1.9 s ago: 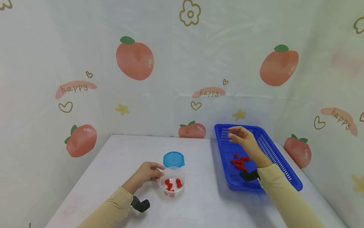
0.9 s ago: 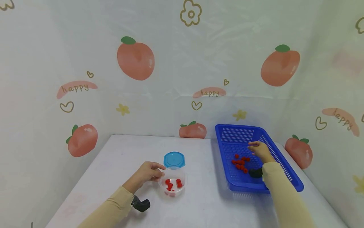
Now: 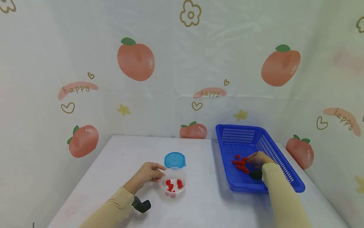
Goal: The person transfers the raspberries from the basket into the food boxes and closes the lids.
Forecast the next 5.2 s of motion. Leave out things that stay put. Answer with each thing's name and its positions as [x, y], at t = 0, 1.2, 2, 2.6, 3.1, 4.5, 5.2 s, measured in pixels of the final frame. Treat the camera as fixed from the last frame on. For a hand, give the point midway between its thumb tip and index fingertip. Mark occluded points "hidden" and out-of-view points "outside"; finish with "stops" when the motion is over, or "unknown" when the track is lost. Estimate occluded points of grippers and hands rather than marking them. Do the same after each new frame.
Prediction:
red raspberry: [249, 160] [246, 147] [233, 139] [211, 150] [190, 171] [183, 179] [183, 180]
right hand: [248, 163] [244, 148] [231, 141] [209, 152] [187, 174] [179, 182] [179, 183]

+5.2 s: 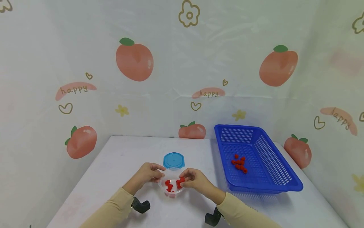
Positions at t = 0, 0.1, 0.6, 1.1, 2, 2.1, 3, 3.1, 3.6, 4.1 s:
red raspberry: [182, 180] [182, 180] [177, 189] stops
right hand: [178, 183] [178, 183] [178, 183] [178, 183] [187, 171] [191, 165] [230, 135] [231, 135] [238, 144] [242, 156]

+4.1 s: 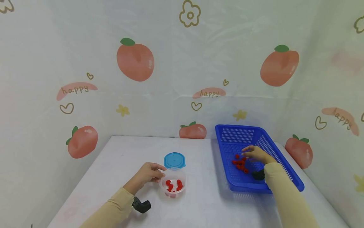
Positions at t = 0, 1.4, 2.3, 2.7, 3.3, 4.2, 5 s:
red raspberry: [243, 163] [243, 163] [240, 153] [234, 142] [220, 142] [193, 168] [184, 178]
right hand: [242, 156] [245, 168] [240, 157] [232, 145] [218, 144] [191, 170] [182, 180]

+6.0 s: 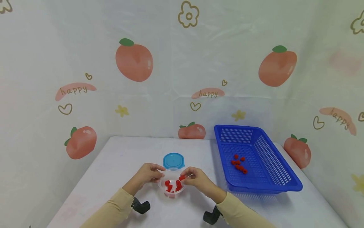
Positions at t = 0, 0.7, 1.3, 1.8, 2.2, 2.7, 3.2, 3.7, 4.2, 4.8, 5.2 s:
right hand: [179, 180] [179, 181] [178, 182] [178, 182] [178, 182] [179, 182] [184, 173] [215, 140] [236, 140] [242, 162] [245, 169]

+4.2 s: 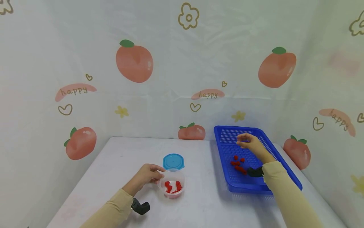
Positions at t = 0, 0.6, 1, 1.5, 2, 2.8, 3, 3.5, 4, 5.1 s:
red raspberry: [244, 172] [244, 172] [244, 172] [245, 172] [245, 172] [243, 154] [242, 149] [235, 138] [221, 142] [186, 171]
right hand: [236, 141] [242, 163] [245, 170] [244, 174] [244, 175] [242, 158] [240, 151] [233, 140] [218, 143] [183, 173]

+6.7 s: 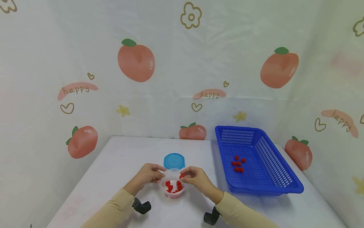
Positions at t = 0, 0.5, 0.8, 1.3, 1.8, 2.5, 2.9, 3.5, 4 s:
red raspberry: [182, 175] [182, 176] [174, 187] stops
right hand: [179, 179] [178, 179] [179, 179] [179, 179] [189, 166] [230, 132] [235, 145] [241, 165] [241, 170]

